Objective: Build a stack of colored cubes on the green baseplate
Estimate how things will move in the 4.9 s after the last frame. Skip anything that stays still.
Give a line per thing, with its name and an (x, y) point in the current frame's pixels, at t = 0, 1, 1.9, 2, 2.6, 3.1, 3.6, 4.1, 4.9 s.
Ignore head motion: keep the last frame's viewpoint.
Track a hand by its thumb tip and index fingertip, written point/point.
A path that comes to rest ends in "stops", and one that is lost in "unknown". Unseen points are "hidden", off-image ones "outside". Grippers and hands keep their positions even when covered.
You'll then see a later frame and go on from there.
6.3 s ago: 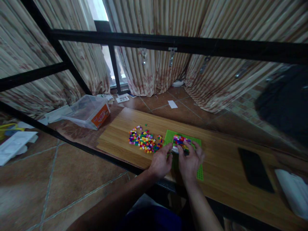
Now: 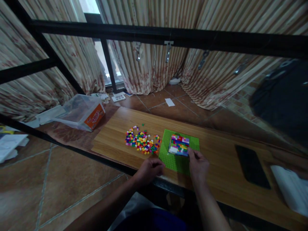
red cube: hidden hidden (171, 166) (172, 167) (175, 174) (174, 177) (184, 160) (180, 151) (180, 149)
purple cube: hidden hidden hidden hidden hidden (172, 182) (169, 173) (165, 172) (165, 170)
left hand: (165, 168)/(165, 171) (159, 145)/(160, 146) (173, 168)/(174, 167) (173, 170)/(174, 170) (176, 173)/(176, 174) (176, 174)/(176, 177) (172, 170)/(171, 173) (166, 168)/(166, 172) (166, 172)/(167, 169)
right hand: (190, 148)/(188, 152) (193, 158)/(190, 157) (175, 169)/(170, 164) (174, 171)/(169, 167) (178, 172)/(172, 169) (177, 175)/(172, 171) (186, 163)/(183, 160) (181, 151)/(181, 150) (182, 155)/(179, 152)

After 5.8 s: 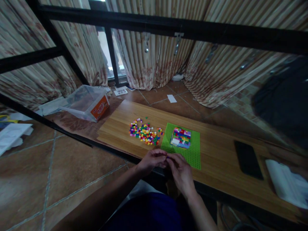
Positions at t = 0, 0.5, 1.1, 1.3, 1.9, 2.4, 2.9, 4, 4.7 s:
purple cube: (166, 158) (173, 158) (183, 142) (182, 142) (185, 143) hidden hidden hidden hidden
right hand: (168, 160)/(165, 157) (175, 158)/(173, 157) (184, 143)/(183, 143) (183, 142)/(183, 143) (187, 145)/(184, 142) (185, 147)/(180, 143) (182, 153)/(178, 147) (174, 157)/(171, 156) (167, 161)/(165, 160)

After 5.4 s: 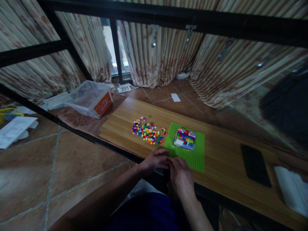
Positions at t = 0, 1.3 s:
right hand: (171, 163)/(166, 161) (189, 145)/(190, 144)

